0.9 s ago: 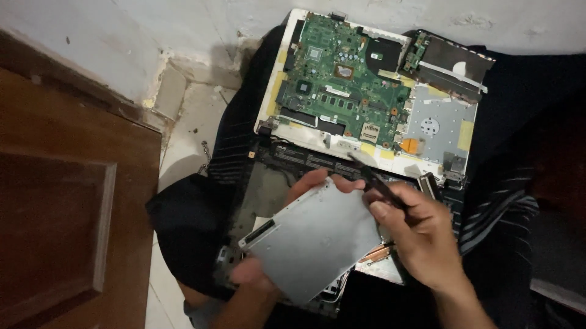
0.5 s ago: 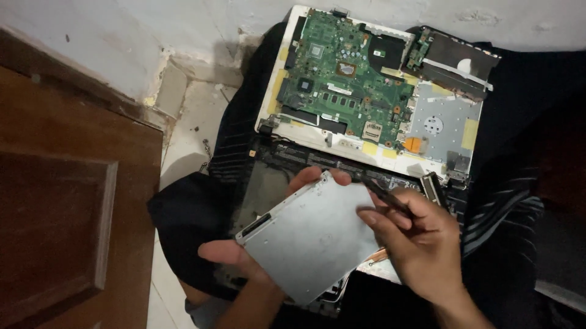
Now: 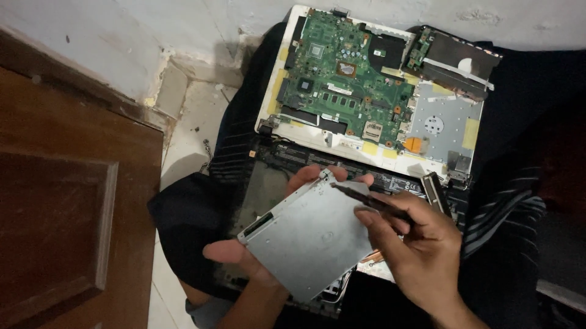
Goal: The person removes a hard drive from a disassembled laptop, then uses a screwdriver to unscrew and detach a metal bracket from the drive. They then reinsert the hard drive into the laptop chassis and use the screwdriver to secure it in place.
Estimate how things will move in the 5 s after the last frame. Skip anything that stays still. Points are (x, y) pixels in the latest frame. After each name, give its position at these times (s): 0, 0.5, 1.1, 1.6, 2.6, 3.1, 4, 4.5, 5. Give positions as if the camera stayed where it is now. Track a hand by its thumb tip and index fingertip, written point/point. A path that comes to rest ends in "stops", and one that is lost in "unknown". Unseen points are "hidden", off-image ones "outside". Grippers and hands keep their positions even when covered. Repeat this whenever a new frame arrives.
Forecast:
flat silver metal drive: (309, 234) (312, 237) (312, 240) (311, 244) (301, 224) (278, 215) (293, 216) (304, 220) (309, 224)
black screwdriver: (374, 203) (389, 189) (397, 171) (392, 174) (408, 180) (370, 259) (360, 275) (363, 273) (365, 269)
left hand: (212, 254)/(315, 170) (216, 258)/(315, 162) (213, 254)/(316, 190) (297, 217)/(314, 199) (234, 258)/(306, 195) (272, 201)/(279, 191) (246, 288)/(304, 206) (255, 268)/(317, 207) (230, 240)/(315, 199)
right hand: (363, 214)/(366, 200) (358, 209)/(368, 204) (358, 220)/(368, 206) (355, 225)/(371, 220) (435, 202)/(417, 186) (413, 274)/(409, 242) (403, 289)/(402, 258) (408, 292)/(413, 260) (409, 291)/(415, 263)

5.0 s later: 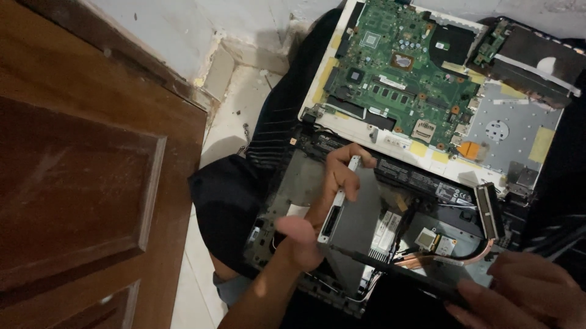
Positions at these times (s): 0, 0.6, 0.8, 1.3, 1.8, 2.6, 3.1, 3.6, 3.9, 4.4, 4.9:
flat silver metal drive: (352, 219) (351, 222) (350, 222) (351, 223) (349, 223) (349, 223) (347, 222) (346, 222) (346, 223) (347, 226) (342, 228)
black screwdriver: (401, 273) (404, 272) (405, 270) (406, 272) (405, 274) (408, 271) (403, 263) (403, 263) (404, 265) (408, 269) (449, 254)
left hand: (271, 224)/(360, 195) (332, 209)/(357, 203) (331, 208)/(355, 200) (338, 207)/(358, 201) (343, 209)/(357, 203) (349, 206)/(359, 201) (337, 194)/(355, 180) (341, 194)/(361, 160) (336, 196)/(353, 195) (346, 198)/(359, 199) (318, 201)/(330, 198)
right hand: (448, 304)/(460, 277) (448, 298)/(467, 268) (456, 305)/(452, 266) (463, 281)/(475, 289) (452, 297)/(461, 269) (451, 293)/(458, 296) (425, 291)/(455, 282) (442, 306)/(453, 276) (446, 305)/(454, 275) (446, 297)/(461, 287) (504, 281)/(518, 260)

